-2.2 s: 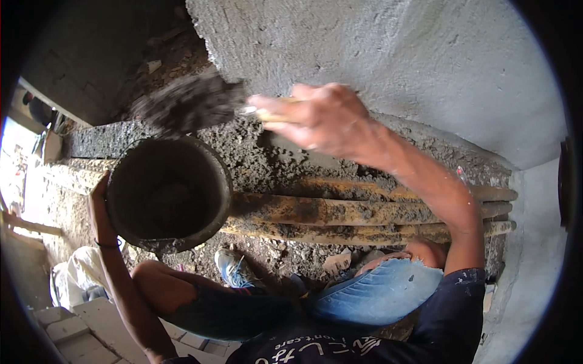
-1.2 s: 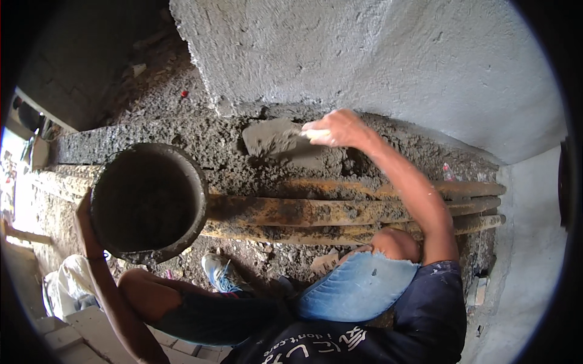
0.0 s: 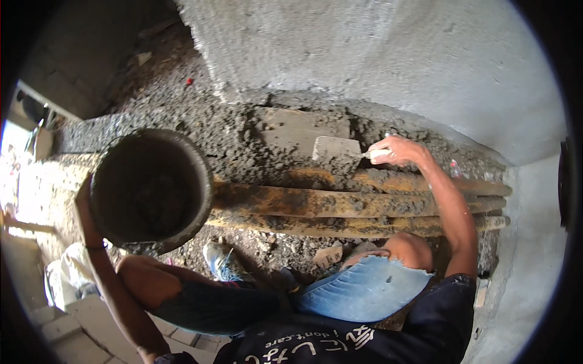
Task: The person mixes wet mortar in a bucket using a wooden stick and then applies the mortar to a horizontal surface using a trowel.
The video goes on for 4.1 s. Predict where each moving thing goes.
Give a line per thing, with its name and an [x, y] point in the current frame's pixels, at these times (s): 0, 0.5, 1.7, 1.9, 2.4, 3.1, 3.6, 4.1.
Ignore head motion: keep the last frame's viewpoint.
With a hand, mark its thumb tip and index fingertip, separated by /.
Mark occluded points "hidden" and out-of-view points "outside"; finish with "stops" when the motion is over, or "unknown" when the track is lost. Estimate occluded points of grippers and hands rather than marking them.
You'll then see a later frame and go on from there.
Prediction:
black mortar bucket: [151, 190] [153, 191] [149, 190] [149, 189] [148, 188] [151, 194] [144, 191] [126, 178]
wooden-handled trowel: [345, 151] [255, 139] [302, 167] [250, 170] [190, 91] [280, 129] [205, 126] [101, 151]
left hand: [85, 180]/[96, 174] [87, 181]/[100, 184] [89, 190]/[98, 181] [88, 191]/[98, 182] [89, 187]/[100, 181] [92, 194]/[97, 183] [87, 183]/[92, 180] [77, 185]/[84, 184]
right hand: [374, 164]/[372, 154] [268, 151]/[271, 146] [336, 180]/[333, 171] [286, 176]/[286, 170] [248, 123]/[241, 100] [306, 136]/[304, 135] [215, 130]/[216, 124] [134, 129]/[128, 119]

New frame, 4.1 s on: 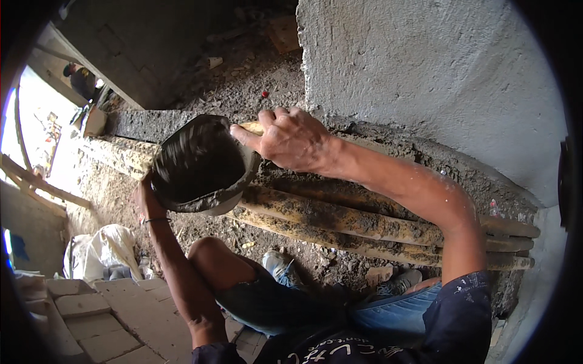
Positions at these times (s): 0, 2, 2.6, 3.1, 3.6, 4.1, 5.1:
black mortar bucket: [204, 175] [177, 172] [182, 169] [174, 188] [177, 194] [176, 196] [174, 199]
wooden-handled trowel: [208, 144] [252, 145] [173, 113] [313, 139] [279, 135] [268, 138] [266, 134]
left hand: [147, 170]/[154, 171] [128, 166]/[134, 160] [130, 161]/[139, 162] [129, 199]/[136, 198] [132, 208]/[138, 207] stops
right hand: [254, 132]/[244, 120] [262, 153]/[264, 148] [220, 123]/[214, 110] [336, 148]/[334, 141] [299, 146]/[297, 136] [286, 151]/[286, 143] [285, 146]/[286, 146]

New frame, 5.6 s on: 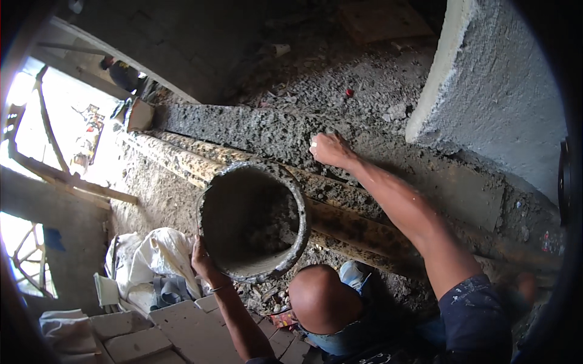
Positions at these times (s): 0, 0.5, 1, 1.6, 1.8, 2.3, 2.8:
black mortar bucket: [252, 221] [251, 210] [249, 210] [249, 217] [248, 220] [250, 217] [252, 201]
wooden-handled trowel: [308, 143] [243, 122] [377, 153] [333, 159] [310, 152] [269, 137] [299, 126]
left hand: [196, 239]/[205, 234] [195, 230]/[204, 226] [195, 229]/[204, 225] [195, 238]/[201, 231] [197, 238]/[202, 232] [198, 237]/[206, 231] [196, 222]/[206, 219]
right hand: [317, 149]/[322, 152] [297, 144]/[288, 130] [400, 167]/[399, 163] [351, 176]/[352, 174] [323, 168]/[326, 169] [289, 145]/[293, 147] [343, 151]/[339, 142]

